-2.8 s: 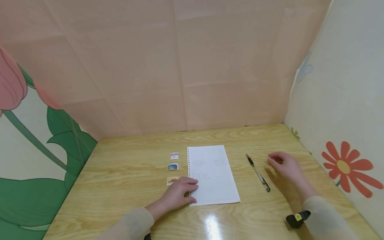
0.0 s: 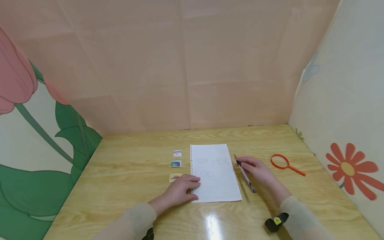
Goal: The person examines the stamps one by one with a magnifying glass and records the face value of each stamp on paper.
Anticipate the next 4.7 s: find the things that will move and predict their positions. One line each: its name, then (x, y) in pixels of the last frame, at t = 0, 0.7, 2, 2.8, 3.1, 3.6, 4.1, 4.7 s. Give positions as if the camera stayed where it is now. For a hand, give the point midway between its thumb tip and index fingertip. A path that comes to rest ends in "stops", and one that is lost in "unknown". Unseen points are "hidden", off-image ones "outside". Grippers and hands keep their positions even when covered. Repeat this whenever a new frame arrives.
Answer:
black pen: (245, 174) (243, 163) (236, 166) (236, 171) (233, 170) (235, 168) (241, 166) (238, 167)
right hand: (246, 161) (234, 164) (231, 170) (231, 176) (228, 175) (230, 172) (235, 170) (233, 172)

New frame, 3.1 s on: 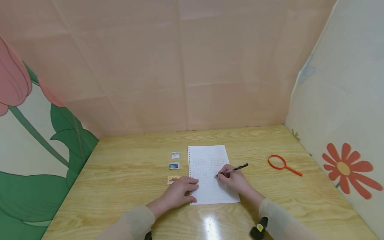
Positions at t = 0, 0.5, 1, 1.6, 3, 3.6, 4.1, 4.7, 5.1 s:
black pen: (231, 171) (233, 169) (239, 167) (236, 168) (239, 165) (245, 166) (241, 166) (244, 166) (245, 168)
right hand: (227, 176) (228, 173) (233, 171) (232, 173) (232, 170) (237, 170) (236, 171) (238, 169) (240, 172)

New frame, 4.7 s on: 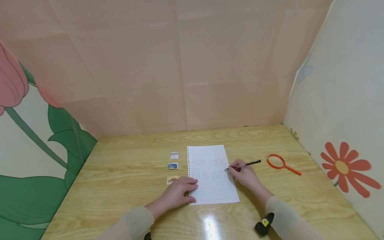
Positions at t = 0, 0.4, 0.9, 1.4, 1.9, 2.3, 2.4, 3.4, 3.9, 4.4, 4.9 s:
black pen: (243, 165) (245, 168) (242, 168) (244, 168) (244, 168) (242, 169) (241, 170) (253, 170) (253, 172) stops
right hand: (237, 169) (239, 172) (236, 173) (239, 173) (237, 173) (237, 174) (235, 175) (244, 167) (252, 162) (251, 161) (255, 160)

